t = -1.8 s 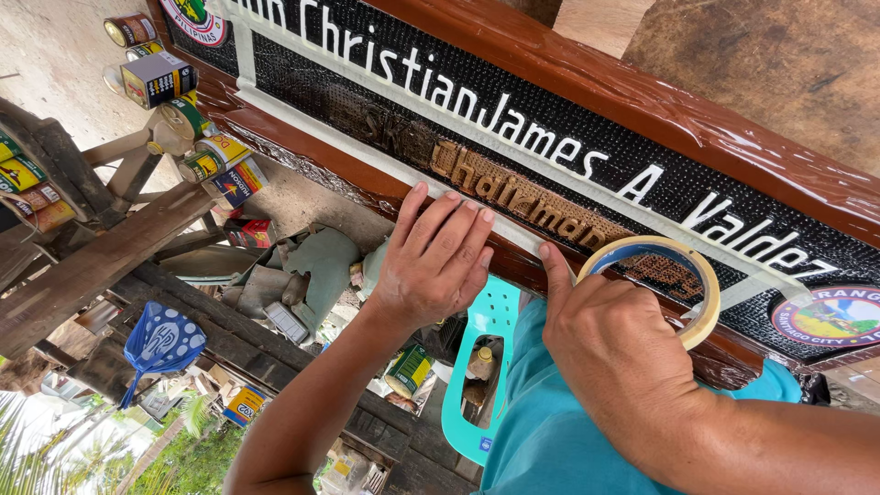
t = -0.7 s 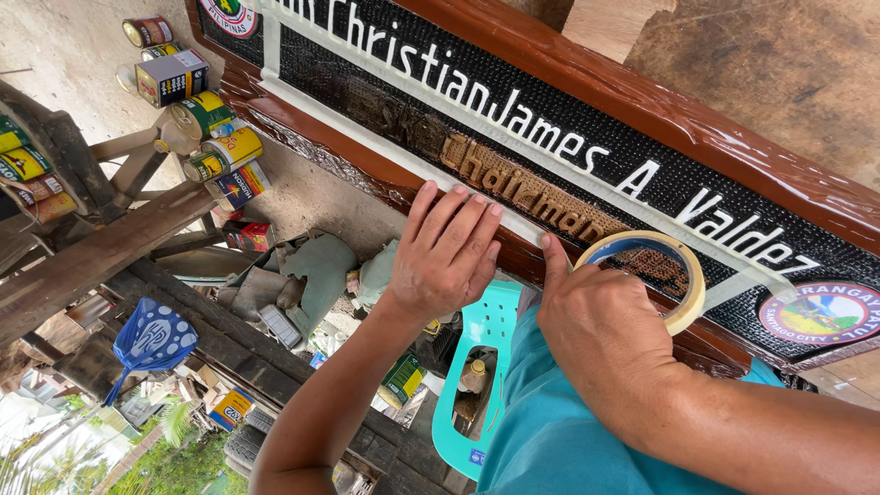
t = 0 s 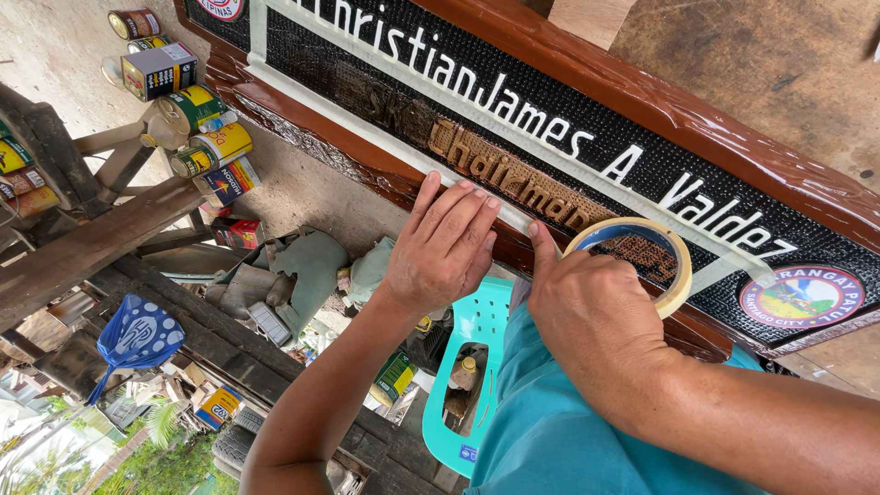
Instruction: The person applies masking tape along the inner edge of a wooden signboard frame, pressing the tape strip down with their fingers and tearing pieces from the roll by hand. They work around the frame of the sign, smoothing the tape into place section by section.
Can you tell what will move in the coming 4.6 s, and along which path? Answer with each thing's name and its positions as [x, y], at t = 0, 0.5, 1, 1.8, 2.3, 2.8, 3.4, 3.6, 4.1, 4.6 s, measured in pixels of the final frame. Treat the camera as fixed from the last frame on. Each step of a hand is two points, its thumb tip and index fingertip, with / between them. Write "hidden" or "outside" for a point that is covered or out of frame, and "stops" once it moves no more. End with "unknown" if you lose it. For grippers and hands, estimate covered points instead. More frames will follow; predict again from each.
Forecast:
roll of masking tape: [627, 271] [636, 281] [627, 275] [637, 279] [645, 285] [641, 285] [650, 287] [649, 291] [660, 286] [674, 309]
left hand: [488, 234]/[492, 200] [485, 236]/[493, 201] [489, 237]/[496, 201] [504, 242]/[507, 206] [502, 246]/[511, 211] [513, 250]/[517, 215] [520, 255]/[524, 222] [517, 256]/[524, 222] [534, 265]/[537, 228] [528, 263]/[534, 226]
right hand: [586, 285]/[536, 232] [596, 289]/[537, 236] [579, 283]/[536, 228] [598, 297]/[546, 234] [608, 298]/[554, 242] [606, 300]/[551, 243] [613, 309]/[553, 234] [613, 313]/[556, 243] [610, 304]/[563, 231] [631, 344]/[584, 272]

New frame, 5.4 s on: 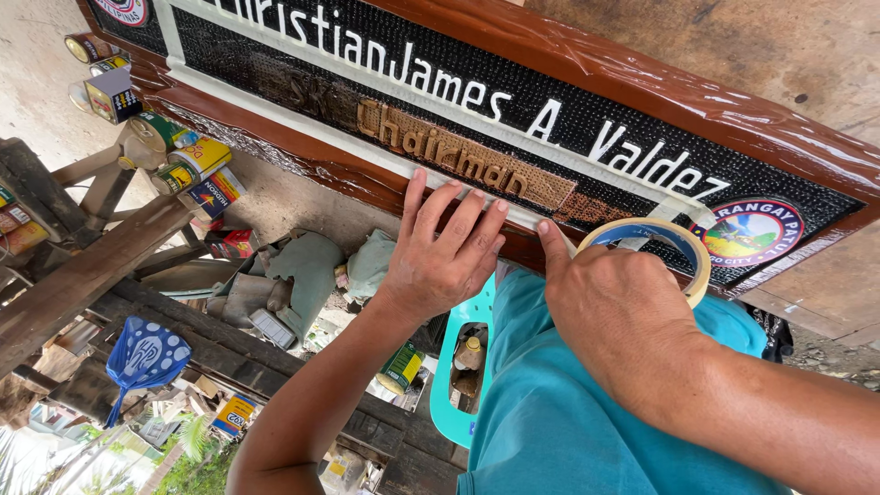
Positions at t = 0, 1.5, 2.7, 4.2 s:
roll of masking tape: [643, 267] [669, 258] hidden [628, 259]
left hand: [499, 240]/[501, 206] [516, 249]/[523, 207] [283, 50]/[279, 49] [505, 213]/[505, 181]
right hand: [609, 298]/[550, 224] [608, 277]/[564, 218] [636, 210]/[579, 164] [607, 298]/[562, 243]

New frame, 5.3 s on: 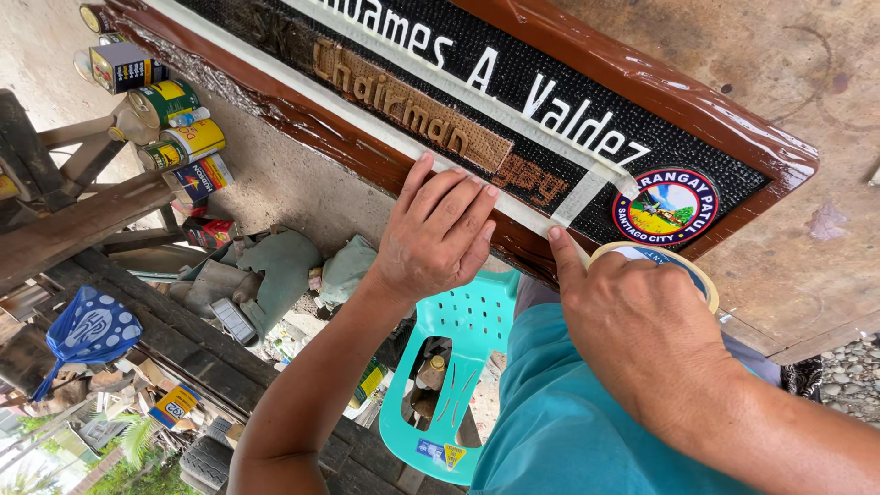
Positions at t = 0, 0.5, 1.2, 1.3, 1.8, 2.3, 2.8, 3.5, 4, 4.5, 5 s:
roll of masking tape: [653, 285] [648, 287] [642, 291] [641, 291] [654, 289] [668, 287] [657, 260] hidden hidden hidden hidden
left hand: [489, 225]/[489, 189] [492, 235]/[495, 197] [503, 249]/[508, 208] [502, 251]/[509, 212] [516, 253]/[525, 213] [535, 259]/[547, 216] [551, 255]/[563, 214] [588, 222]/[605, 180] [602, 221]/[626, 175] [604, 208]/[622, 176] [581, 213]/[595, 175]
right hand: [610, 292]/[555, 227] [605, 296]/[551, 231] [598, 301]/[547, 233] [594, 301]/[546, 234] [609, 298]/[558, 230] [617, 293]/[572, 225] [631, 282]/[590, 216] [654, 186]/[660, 177] [645, 187]/[662, 173] [703, 233]/[726, 227] [756, 285]/[772, 272]

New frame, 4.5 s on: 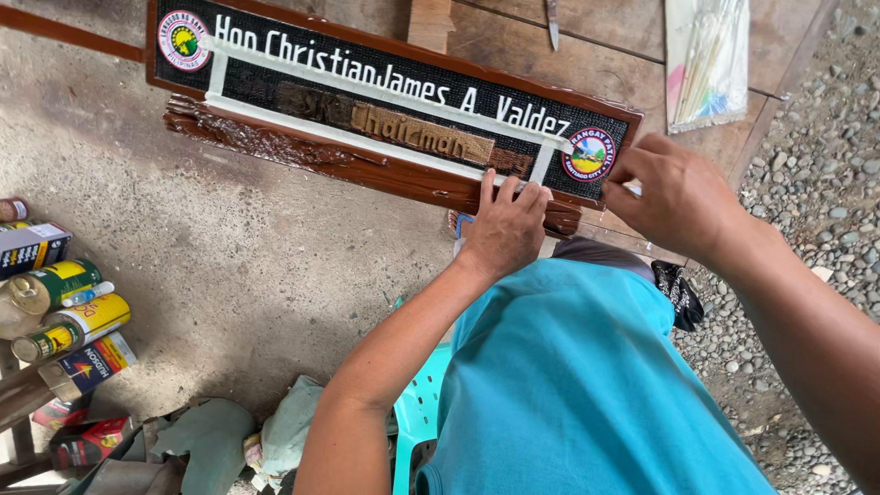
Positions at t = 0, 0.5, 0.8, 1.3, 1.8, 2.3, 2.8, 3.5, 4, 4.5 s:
roll of masking tape: hidden hidden hidden hidden [682, 288] [660, 280] [661, 275] [720, 193] [735, 191] [743, 167]
left hand: [543, 218]/[546, 193] [530, 226]/[529, 197] [479, 224]/[463, 201] [393, 187]/[381, 169] [261, 135]/[257, 128] [260, 137]/[261, 133] [481, 212]/[462, 205] [747, 252]/[730, 222] [753, 249]/[749, 229] [705, 253]/[704, 205]
right hand: [612, 189]/[621, 187] [654, 232]/[657, 226] [687, 223]/[696, 224] [699, 209]/[705, 217] [672, 237]/[678, 252] [659, 242]/[664, 252] [664, 248]/[675, 255] [760, 183]/[766, 189] [780, 166]/[804, 158] [768, 184]/[754, 182]

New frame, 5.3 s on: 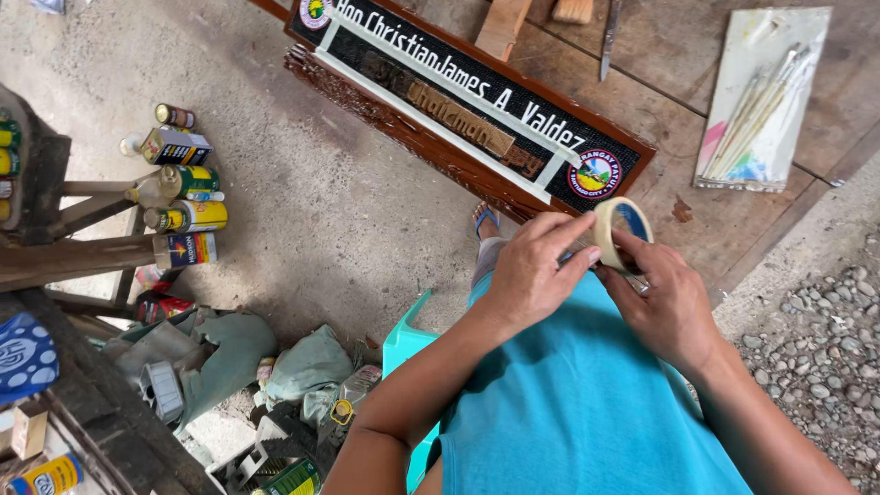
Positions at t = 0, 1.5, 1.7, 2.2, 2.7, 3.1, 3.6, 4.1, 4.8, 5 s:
roll of masking tape: [623, 235] [427, 113] [394, 40] [393, 80] hidden hidden hidden hidden hidden hidden
left hand: [599, 253]/[592, 211] [401, 122]/[402, 119] [366, 39]/[362, 38] [343, 56]/[341, 42] [318, 122]/[313, 109] [311, 129]/[301, 119] [307, 134]/[297, 123] stops
right hand: [601, 273]/[613, 230] [419, 141]/[414, 96] [396, 82]/[383, 18] [387, 101]/[381, 63] [434, 175]/[418, 165] [434, 191]/[409, 186] [420, 180]/[396, 183] [415, 178]/[398, 181] stops

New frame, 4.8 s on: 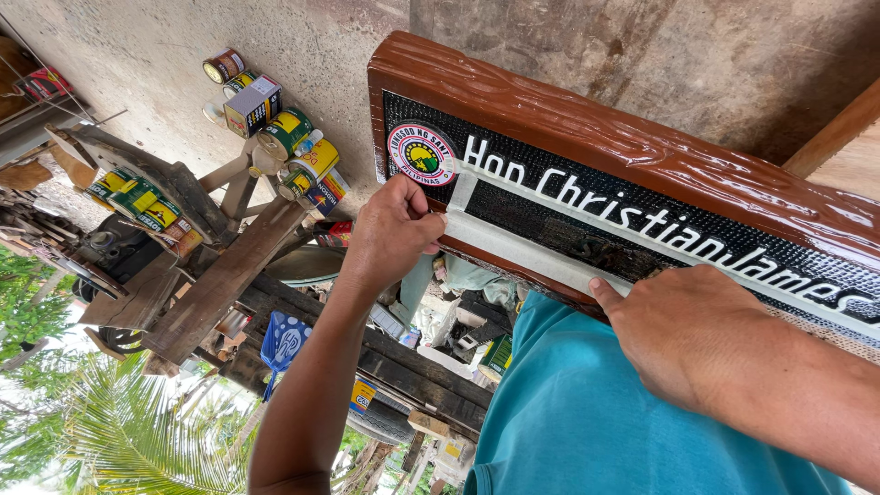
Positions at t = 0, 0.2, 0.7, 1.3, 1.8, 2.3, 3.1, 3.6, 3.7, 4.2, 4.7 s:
left hand: [438, 218]/[422, 217] [440, 216]/[420, 214] [438, 219]/[418, 216] [522, 282]/[530, 243] [556, 294]/[549, 237] [559, 297]/[562, 242] [576, 305]/[578, 259] [607, 324]/[614, 273] [603, 320]/[611, 270] [617, 320]/[623, 278] [657, 339]/[673, 296]
right hand: [652, 330]/[601, 280] [642, 328]/[593, 279] [640, 330]/[595, 281] [660, 311]/[597, 265] [664, 306]/[593, 259] [694, 298]/[645, 252] [717, 364]/[643, 279] [765, 367]/[699, 291] [780, 372]/[718, 304] [783, 379]/[695, 309] [775, 371]/[695, 300]

